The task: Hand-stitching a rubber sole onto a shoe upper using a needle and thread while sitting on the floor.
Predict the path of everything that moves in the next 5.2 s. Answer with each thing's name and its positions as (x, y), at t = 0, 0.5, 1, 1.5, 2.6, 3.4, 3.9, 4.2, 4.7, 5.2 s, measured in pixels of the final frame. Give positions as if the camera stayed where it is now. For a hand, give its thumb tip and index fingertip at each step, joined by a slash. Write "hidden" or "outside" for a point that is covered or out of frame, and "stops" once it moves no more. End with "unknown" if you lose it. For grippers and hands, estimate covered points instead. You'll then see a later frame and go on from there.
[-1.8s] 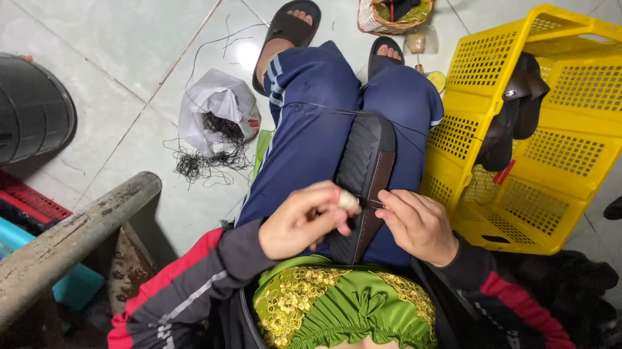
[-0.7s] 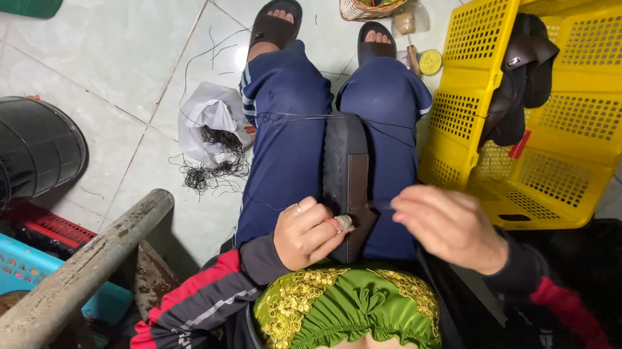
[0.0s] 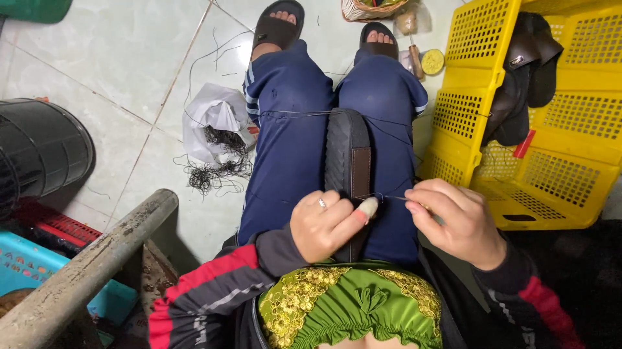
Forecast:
wooden-handled stitching awl: (410, 201) (382, 209) (390, 215) (400, 221) (362, 193) hidden hidden (385, 219) (378, 201) (394, 211)
long black stitching thread: (377, 198) (359, 212) (367, 202) (357, 197) (295, 173) (339, 180) (363, 210) (358, 210) (358, 203) (365, 204)
left hand: (371, 214)/(372, 208) (353, 230)/(345, 230) (332, 216)/(316, 216) (322, 104)/(352, 125) (349, 219)/(341, 156) (344, 205)/(337, 183) (356, 210)/(356, 209) (357, 224)/(356, 216) (362, 217)/(355, 212) (353, 218)/(319, 170)
right hand: (409, 201)/(404, 195) (386, 211)/(382, 207) (418, 202)/(408, 175) (372, 216)/(367, 211) (375, 196)/(354, 184) (376, 199)/(360, 180) (396, 224)/(380, 214) (392, 220)/(384, 215) (386, 204)/(382, 198) (459, 193)/(453, 166)

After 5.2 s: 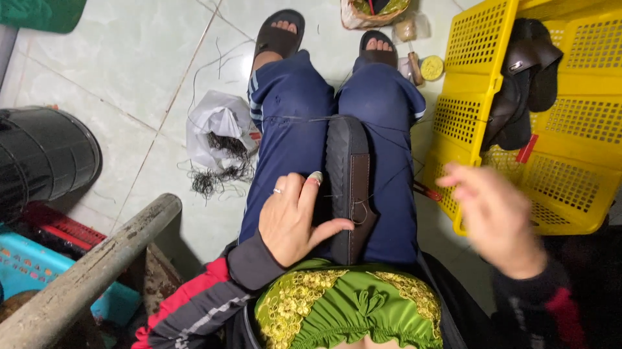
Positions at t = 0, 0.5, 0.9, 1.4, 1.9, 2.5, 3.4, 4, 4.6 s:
brown slide sandal with black rubber sole: (349, 187) (348, 193) (350, 190) (347, 191) (341, 193) (334, 189) (337, 186) (369, 192) (350, 184)
wooden-handled stitching awl: (394, 214) (412, 224) (399, 204) (397, 195) (360, 196) (366, 193) (375, 201) (408, 207) (411, 211)
long black stitching thread: (363, 207) (359, 204) (359, 201) (282, 168) (282, 168) (320, 199) (354, 207) (378, 205) (360, 194)
left hand: (352, 222)/(317, 175) (335, 159)/(335, 193) (272, 128)/(277, 155) (347, 212)/(328, 159) (342, 220)/(331, 168) (320, 208)/(326, 212) (344, 222)/(342, 221) (365, 209)/(341, 191) (324, 136)/(347, 155)
right hand: (460, 194)/(453, 167) (383, 225)/(378, 216) (390, 210)/(370, 193) (386, 200)/(361, 185) (366, 203)/(349, 186) (360, 201)/(363, 185) (380, 207)/(366, 196) (398, 218)/(398, 182) (386, 204)/(375, 200)

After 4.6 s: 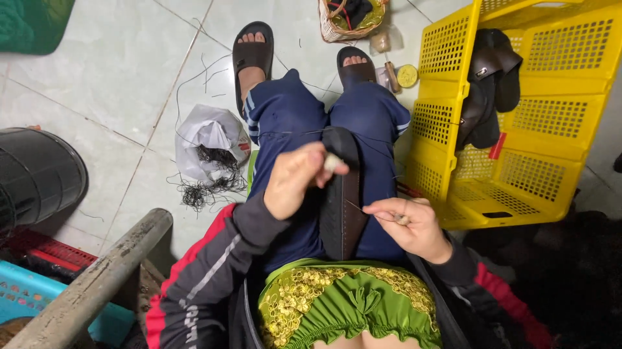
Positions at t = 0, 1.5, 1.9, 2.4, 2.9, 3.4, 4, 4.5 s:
brown slide sandal with black rubber sole: (342, 194) (331, 197) (332, 188) (331, 189) (331, 187) (326, 191) (326, 186) (331, 187)
wooden-handled stitching awl: (400, 219) hidden (355, 198) (372, 193) (349, 191) (347, 193) (365, 211) hidden
long black stitching thread: (353, 205) (375, 212) (385, 213) (326, 192) (326, 189) (324, 184) (352, 210) (352, 193)
left hand: (317, 149)/(340, 167) (337, 212)/(322, 173) (322, 215)/(319, 215) (317, 195)/(312, 184) (325, 202)/(315, 176) (322, 202)/(308, 172) (337, 203)/(333, 210) (336, 211)/(315, 203)
right hand: (376, 213)/(367, 209) (349, 204)/(338, 192) (351, 207)/(347, 187) (369, 199)/(345, 184) (351, 196)/(339, 173) (345, 203)/(331, 190) (374, 217)/(362, 203) (481, 194)/(516, 126)

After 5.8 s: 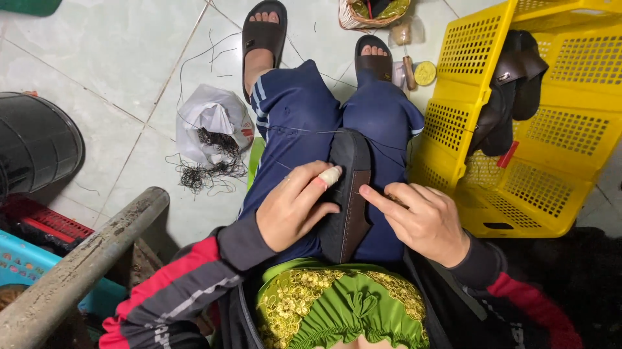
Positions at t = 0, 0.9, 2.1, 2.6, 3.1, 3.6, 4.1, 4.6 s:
wooden-handled stitching awl: (391, 198) (368, 199) (373, 200) (374, 193) (386, 202) (397, 210) (381, 194) (387, 198)
long black stitching thread: (290, 167) (290, 167) (359, 203) (356, 203) (355, 195) (357, 193) (330, 183) (288, 167)
left hand: (342, 202)/(330, 177) (345, 209)/(329, 181) (349, 213)/(347, 216) (350, 213)/(341, 216) (342, 200)/(320, 180) (353, 112)/(369, 135) (291, 168)/(302, 154) (350, 203)/(332, 176)
right hand: (389, 200)/(362, 187) (365, 206)/(363, 186) (380, 206)/(371, 198) (383, 197)/(375, 188) (400, 200)/(397, 163) (372, 209)/(367, 203) (389, 196)/(365, 184) (394, 203)/(366, 185)

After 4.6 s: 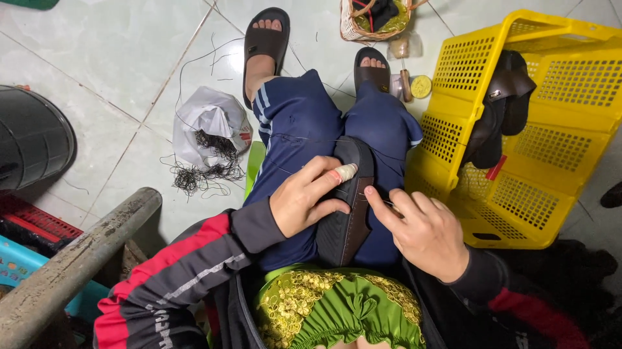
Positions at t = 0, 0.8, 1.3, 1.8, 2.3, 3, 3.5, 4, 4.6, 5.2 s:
wooden-handled stitching awl: (391, 204) (372, 200) (412, 205) (382, 193) (471, 205) (402, 209) (380, 195) (376, 195) (366, 191) (371, 198)
long black stitching thread: (294, 169) (352, 196) (381, 192) (368, 192) (372, 191) (368, 188) (322, 178) (293, 155) (293, 155) (335, 184)
left hand: (356, 207)/(339, 180) (344, 214)/(345, 213) (358, 206)/(356, 177) (370, 207)/(362, 211) (358, 209)/(348, 211) (368, 83)/(380, 113) (239, 142)/(241, 140) (348, 199)/(332, 168) (349, 201)/(330, 181) (338, 200)/(329, 178)
right hand: (397, 209)/(370, 191) (370, 206)/(369, 184) (430, 207)/(407, 183) (388, 199)/(378, 186) (484, 202)/(480, 183) (377, 205)/(371, 200) (386, 202)/(368, 182) (392, 196)/(360, 182) (364, 193)/(361, 185) (371, 194)/(358, 179)

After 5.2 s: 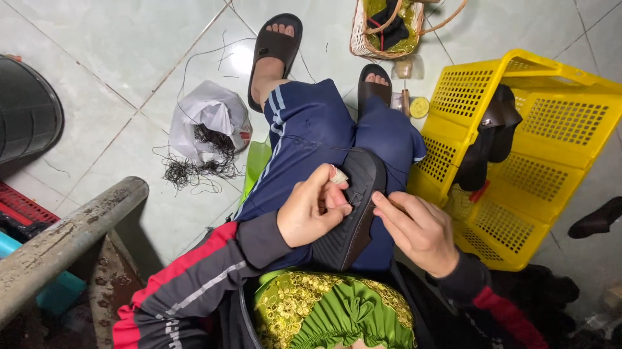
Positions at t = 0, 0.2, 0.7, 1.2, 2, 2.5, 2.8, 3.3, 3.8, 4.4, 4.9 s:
brown slide sandal with black rubber sole: (352, 209) (355, 210) (363, 207) (367, 203) (357, 212) (350, 212) (349, 209) (353, 211) (350, 209) (361, 204) (357, 204)
wooden-handled stitching awl: (381, 211) (383, 213) (387, 219) (411, 226) (410, 203) (399, 198) (401, 204) (382, 201) (385, 201) (389, 202) (395, 199)
long black stitching thread: (352, 194) (388, 195) (381, 213) (382, 199) (332, 184) (312, 149) (312, 149) (312, 149) (355, 190) (383, 201) (374, 198)
left hand: (348, 210)/(341, 188) (367, 211)/(367, 192) (365, 222)/(357, 225) (363, 209)/(360, 217) (245, 147)/(237, 139) (361, 207)/(352, 175) (353, 208)/(362, 167) (363, 208)/(339, 202) (350, 212)/(349, 185) (371, 208)/(362, 213) (369, 211)/(357, 212)
right hand: (381, 207)/(372, 191) (425, 224)/(404, 196) (396, 222)/(382, 219) (391, 216)/(385, 205) (403, 208)/(382, 194) (399, 201)/(374, 188) (400, 216)/(376, 189) (376, 207)/(378, 187) (376, 207)/(372, 191) (395, 208)/(385, 196) (400, 205)/(392, 194)

